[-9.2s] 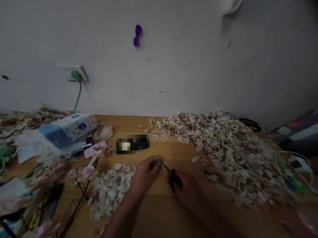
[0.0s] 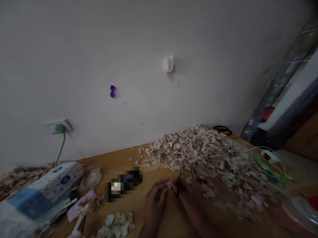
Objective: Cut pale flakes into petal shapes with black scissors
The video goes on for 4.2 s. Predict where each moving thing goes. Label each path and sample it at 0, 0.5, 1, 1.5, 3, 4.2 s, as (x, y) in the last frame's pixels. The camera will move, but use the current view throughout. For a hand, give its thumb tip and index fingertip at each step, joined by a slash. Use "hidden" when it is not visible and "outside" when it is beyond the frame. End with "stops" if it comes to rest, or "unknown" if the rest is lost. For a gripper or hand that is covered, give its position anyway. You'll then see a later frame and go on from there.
black-handled scissors: (179, 180) (178, 186) (168, 197) stops
pale flake: (169, 185) (169, 189) (151, 181) (151, 183) (156, 185) (155, 186)
left hand: (166, 189)/(168, 188) (168, 189)/(167, 189) (152, 185)/(150, 184) (153, 185)/(151, 185) (158, 186)/(159, 189) (158, 186)/(158, 189)
right hand: (171, 184)/(171, 184) (173, 187)/(173, 187) (169, 203)/(167, 197) (168, 204)/(167, 197) (172, 204)/(168, 198) (171, 204)/(168, 198)

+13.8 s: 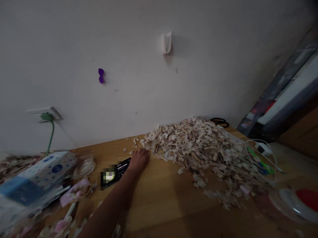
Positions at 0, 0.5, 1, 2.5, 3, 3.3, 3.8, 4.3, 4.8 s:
black-handled scissors: hidden hidden (190, 209) (176, 191) (159, 187) (161, 186) (157, 190) stops
pale flake: hidden hidden hidden (166, 193) (153, 190) (151, 193) (136, 183) (145, 188) (146, 188)
left hand: (147, 157)/(148, 157) (150, 161)/(152, 159) (155, 191)/(155, 185) (154, 196)/(160, 195) (148, 192)/(156, 198) (148, 194)/(149, 199) (137, 187)/(135, 189) (141, 189)/(141, 191) (145, 190)/(147, 191)

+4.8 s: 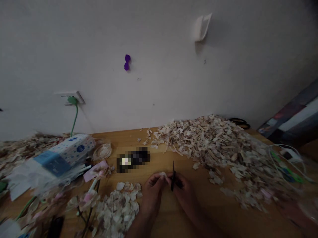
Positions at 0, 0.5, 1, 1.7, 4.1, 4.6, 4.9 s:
black-handled scissors: (173, 177) (166, 183) (164, 184) (165, 186) (167, 184) stops
pale flake: (163, 175) (150, 172) (153, 174) (152, 173) (155, 174) stops
left hand: (164, 177)/(164, 178) (151, 173)/(149, 172) (155, 175)/(154, 175) (155, 174)/(154, 174) (160, 175)/(158, 178) stops
right hand: (167, 179)/(167, 177) (164, 190)/(165, 189) (165, 193)/(165, 191) (167, 191)/(166, 192) (168, 191)/(167, 187) stops

